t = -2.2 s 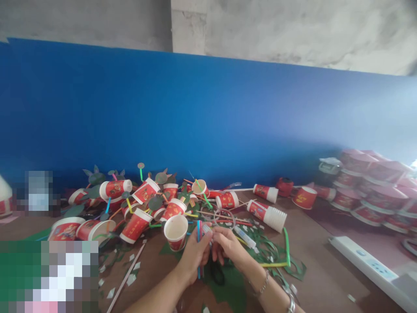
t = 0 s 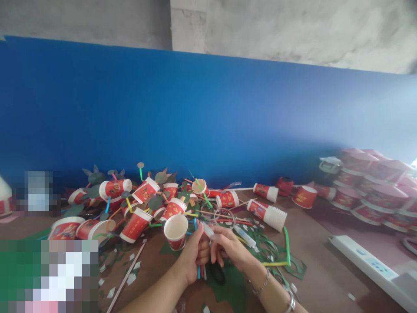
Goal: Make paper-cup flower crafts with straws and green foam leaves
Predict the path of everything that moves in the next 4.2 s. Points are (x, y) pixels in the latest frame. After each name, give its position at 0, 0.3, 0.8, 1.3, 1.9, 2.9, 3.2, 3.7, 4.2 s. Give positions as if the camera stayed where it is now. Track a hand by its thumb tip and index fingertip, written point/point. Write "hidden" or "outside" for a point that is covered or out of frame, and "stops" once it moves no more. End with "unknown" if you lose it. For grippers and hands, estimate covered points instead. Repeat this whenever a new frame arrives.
left hand: (202, 222)/(202, 243) (208, 226)/(209, 237) (202, 221)/(205, 242) (209, 227)/(206, 242) (206, 224)/(204, 246) (208, 225)/(205, 245) (207, 224)/(203, 245) (209, 224)/(213, 237) (208, 223)/(216, 233)
right hand: (209, 235)/(204, 238) (210, 231)/(210, 240) (209, 234)/(205, 239) (211, 234)/(210, 246) (210, 234)/(211, 244) (210, 234)/(214, 245) (210, 237)/(210, 246) (214, 241)/(208, 246) (213, 238)/(207, 245)

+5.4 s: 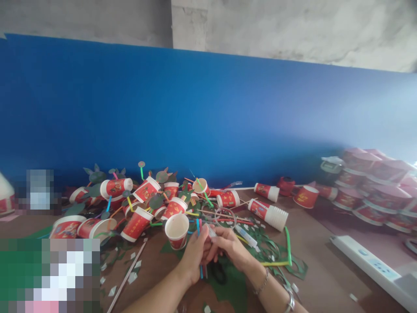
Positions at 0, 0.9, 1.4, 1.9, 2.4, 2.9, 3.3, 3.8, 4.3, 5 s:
small roll of clear tape: (211, 233) (210, 233) (211, 233) (211, 233) (210, 233) (210, 233) (210, 232) (215, 229) (215, 230) (232, 267)
left hand: (210, 224)/(216, 229) (208, 222)/(216, 231) (208, 222)/(216, 230) (209, 223)/(216, 229) (208, 223)/(216, 231) (210, 224)/(214, 227) (202, 220)/(208, 244) (215, 229)/(209, 230) (212, 226)/(208, 234) (212, 226)/(206, 232)
right hand: (212, 239)/(208, 244) (216, 235)/(209, 242) (216, 236)/(210, 242) (215, 240)/(209, 243) (212, 237)/(208, 244) (213, 240)/(206, 244) (215, 239)/(207, 236) (215, 234)/(215, 234) (217, 233)/(214, 232) (224, 231)/(223, 226)

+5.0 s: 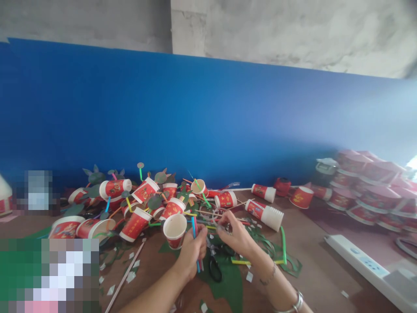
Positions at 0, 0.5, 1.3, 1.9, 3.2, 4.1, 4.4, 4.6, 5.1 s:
bundle of blue and pink straws: (197, 244) (197, 245) (197, 245) (197, 246) (201, 249) (202, 253) stops
small roll of clear tape: (228, 265) (245, 300) (239, 307) (222, 241) (215, 233) (215, 239) (215, 237) (216, 236) (219, 238)
left hand: (209, 226)/(203, 232) (209, 226)/(204, 233) (209, 226)/(205, 231) (205, 224)/(200, 241) (215, 232)/(210, 236) (216, 236)/(212, 248) (214, 233)/(209, 245) (213, 235)/(209, 245) (216, 241)/(213, 244)
right hand: (221, 230)/(220, 226) (223, 227)/(217, 229) (237, 299)/(242, 299) (220, 237)/(223, 241) (219, 226)/(218, 223) (215, 239)/(210, 230) (216, 233)/(213, 233) (217, 234)/(213, 232) (220, 237)/(217, 236)

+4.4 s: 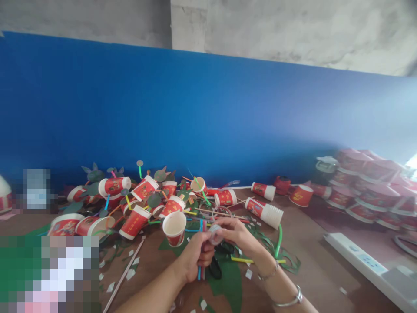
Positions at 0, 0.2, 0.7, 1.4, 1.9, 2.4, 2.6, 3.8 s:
left hand: (213, 231)/(208, 243) (213, 233)/(209, 243) (215, 239)/(213, 242) (214, 237)/(208, 246) (215, 242)/(212, 244) (214, 232)/(209, 241) (212, 235)/(208, 237) (209, 236)/(208, 239)
right hand: (216, 231)/(212, 230) (217, 232)/(212, 230) (219, 235)/(216, 234) (216, 241)/(213, 238) (219, 235)/(215, 237) (218, 230)/(214, 229) (219, 228)/(213, 223) (217, 234)/(211, 228)

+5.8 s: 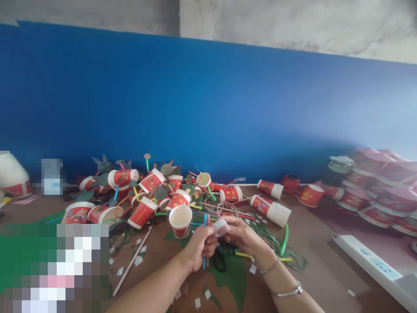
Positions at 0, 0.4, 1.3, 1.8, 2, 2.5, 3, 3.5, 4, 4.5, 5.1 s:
small roll of clear tape: (220, 228) (219, 229) (221, 228) (220, 230) (218, 231) (220, 229) (219, 230) (225, 217) (226, 215) (233, 220) (222, 223)
left hand: (216, 229)/(214, 232) (215, 232)/(212, 235) (216, 226)/(218, 235) (215, 233)/(213, 236) (216, 236)/(213, 236) (214, 229)/(216, 236) (213, 232)/(215, 237) (218, 227)/(218, 223) (220, 229)/(218, 223) (220, 226)/(217, 227) (222, 226)/(221, 224)
right hand: (225, 228)/(218, 222) (223, 230)/(217, 229) (225, 229)/(219, 224) (223, 230)/(217, 227) (222, 232)/(216, 230) (225, 229)/(218, 224) (222, 231)/(216, 229) (227, 215)/(221, 214) (226, 219)/(224, 214) (226, 214)/(223, 214) (218, 219)/(215, 218)

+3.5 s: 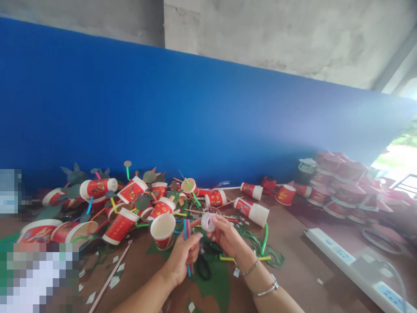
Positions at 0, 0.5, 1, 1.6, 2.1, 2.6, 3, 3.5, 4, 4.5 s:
small roll of clear tape: (208, 223) (210, 220) (216, 224) (206, 229) stops
right hand: (210, 219)/(205, 219) (209, 224)/(208, 219) (210, 219)/(207, 219) (203, 225)/(200, 224) (204, 229)/(201, 227) (201, 225)/(198, 231) (208, 231)/(201, 223) stops

